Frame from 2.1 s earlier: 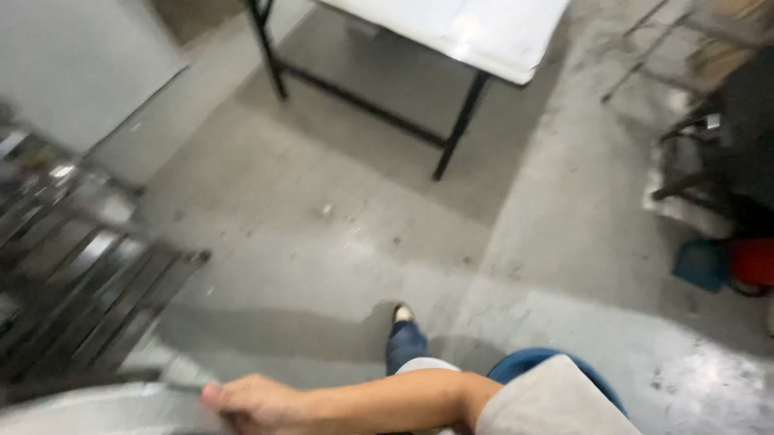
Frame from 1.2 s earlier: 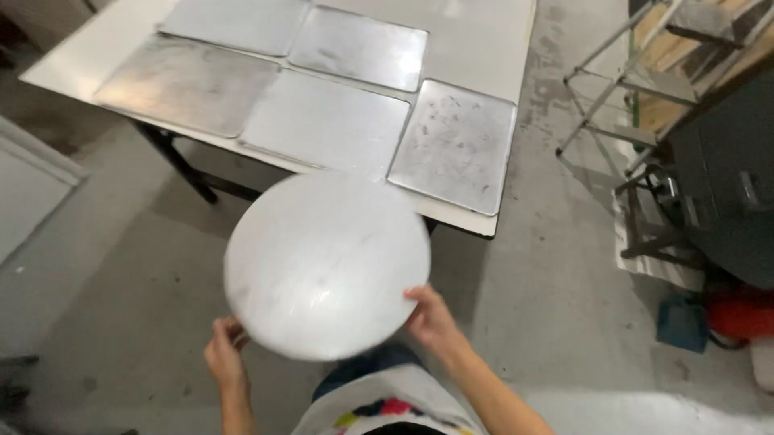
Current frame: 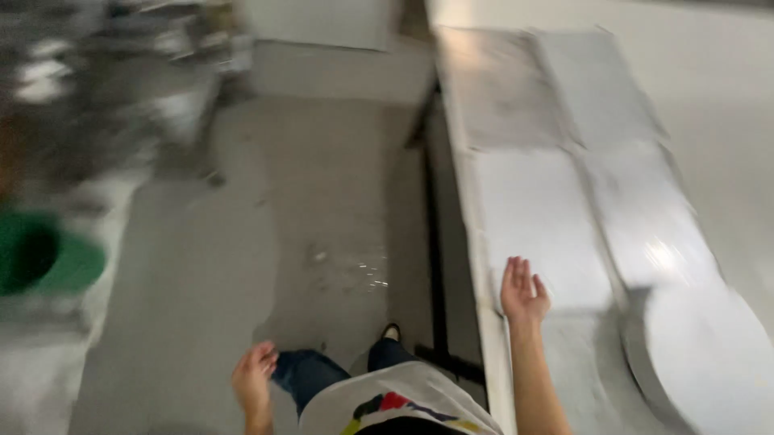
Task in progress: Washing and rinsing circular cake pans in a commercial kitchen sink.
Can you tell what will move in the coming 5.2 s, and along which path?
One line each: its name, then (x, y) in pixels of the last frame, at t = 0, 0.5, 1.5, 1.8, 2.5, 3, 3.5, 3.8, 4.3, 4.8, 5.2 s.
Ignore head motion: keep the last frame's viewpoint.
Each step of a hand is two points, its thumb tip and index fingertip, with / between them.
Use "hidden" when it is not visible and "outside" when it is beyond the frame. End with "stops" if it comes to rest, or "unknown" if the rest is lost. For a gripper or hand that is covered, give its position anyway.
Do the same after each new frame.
left hand: (246, 351)/(256, 349) outside outside outside outside outside outside outside outside unknown
right hand: (538, 284)/(532, 265) (219, 304)/(204, 304) outside outside outside outside outside unknown

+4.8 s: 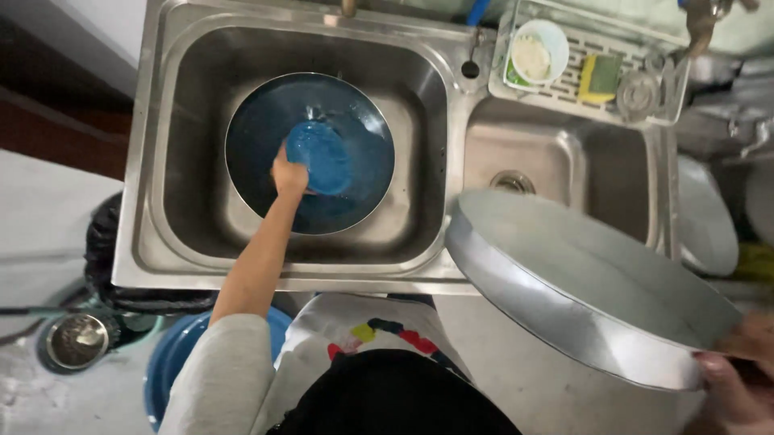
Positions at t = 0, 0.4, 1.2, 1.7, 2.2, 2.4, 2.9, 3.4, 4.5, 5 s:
round aluminium cake pan: (593, 288) (514, 235) (489, 229) (474, 224) (466, 215) (464, 214) (456, 201) (461, 194) (454, 195) (450, 193)
small blue plastic bowl: (318, 157) (340, 135) (378, 132) (317, 175) (324, 201) stops
left hand: (290, 162)/(284, 128) (306, 157)/(297, 127) (327, 152)/(307, 94) (319, 171)/(306, 180) (368, 194)/(366, 173) (368, 193)/(365, 171) (364, 191)/(360, 171) (362, 184)/(356, 168) (357, 182)/(357, 166) (350, 180)/(350, 165)
right hand: (672, 354)/(683, 353) (521, 351)/(543, 349) (496, 313)/(506, 330) (476, 306)/(481, 309) (396, 183)/(383, 175) (414, 137)/(417, 130) (510, 179)/(506, 165) (380, 224)/(374, 213) (392, 157)/(402, 122) (443, 208)/(424, 188)

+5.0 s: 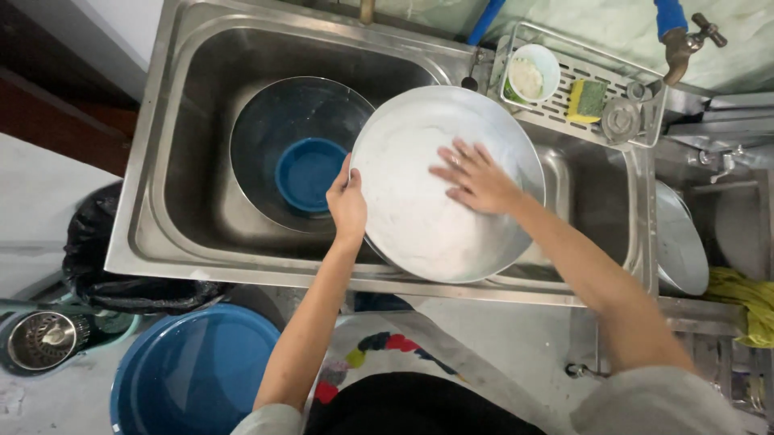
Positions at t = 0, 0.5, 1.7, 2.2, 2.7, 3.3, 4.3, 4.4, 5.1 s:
round aluminium cake pan: (447, 184) (445, 179) (454, 135) (439, 149) (321, 154) (157, 151) (312, 161) (320, 160) (356, 167)
small blue plastic bowl: (311, 174) (311, 174) (311, 174) (311, 174) (310, 174) (310, 173) (420, 114) (424, 111) (456, 111)
left hand: (351, 168)/(351, 154) (355, 166)/(352, 149) (344, 162)/(345, 172) (318, 138)/(362, 157) (194, 160)/(209, 142) (144, 223)/(56, 179) (322, 174)/(285, 157) (330, 169)/(286, 152) (355, 125)/(314, 64)
right hand: (439, 201)/(421, 181) (387, 222)/(378, 186) (557, 141)/(554, 109) (535, 224)/(565, 152) (416, 187)/(433, 164) (324, 177)/(328, 169) (471, 107)/(460, 89) (476, 101)/(465, 84) (503, 96)/(500, 88)

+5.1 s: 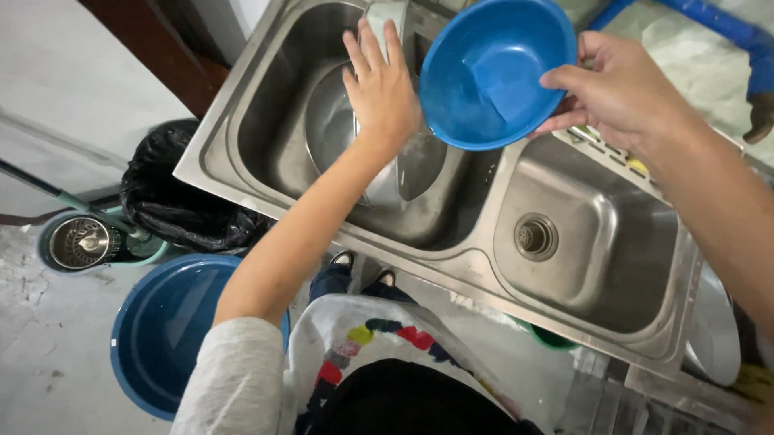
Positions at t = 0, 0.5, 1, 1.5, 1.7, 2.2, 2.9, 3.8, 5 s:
round aluminium cake pan: (393, 127) (389, 130) (389, 117) (340, 82) (324, 63) (321, 87) (365, 116) (275, 58) (326, 22)
small blue plastic bowl: (497, 73) (497, 31) (487, 3) (419, 117) (390, 154) (454, 92) (449, 15) (404, 116) (398, 169)
left hand: (402, 88)/(380, 17) (431, 81)/(422, 13) (411, 28)/(387, 10) (345, 40)/(323, 44) (321, 26)/(301, 40) (271, 36)/(293, 57) (323, 58)/(335, 68) (166, 8)/(211, 28) (213, 9)/(270, 57)
right hand: (546, 74)/(546, 69) outside (536, 25)/(542, 17) (436, 134)/(440, 121) (412, 152)/(415, 143) (492, 111)/(489, 108) outside (416, 146)/(415, 152) outside

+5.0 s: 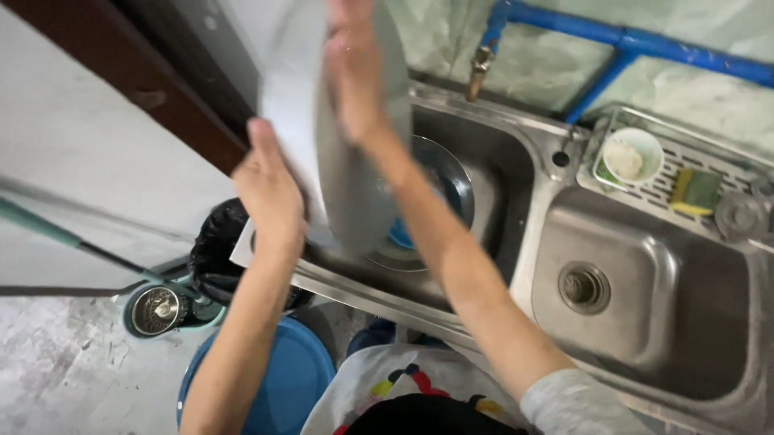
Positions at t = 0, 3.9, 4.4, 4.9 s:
left hand: (245, 125)/(290, 151) outside outside outside

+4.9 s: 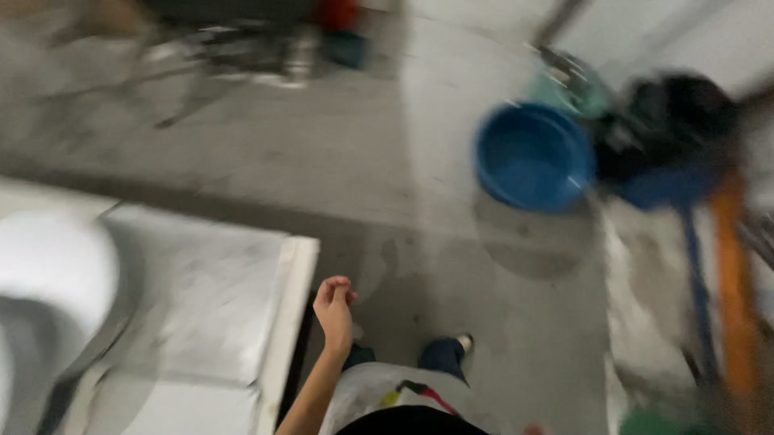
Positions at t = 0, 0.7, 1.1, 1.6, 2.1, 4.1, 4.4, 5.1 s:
left hand: (334, 282)/(338, 283) (614, 376)/(617, 377) (717, 377)/(723, 382) outside outside outside outside outside

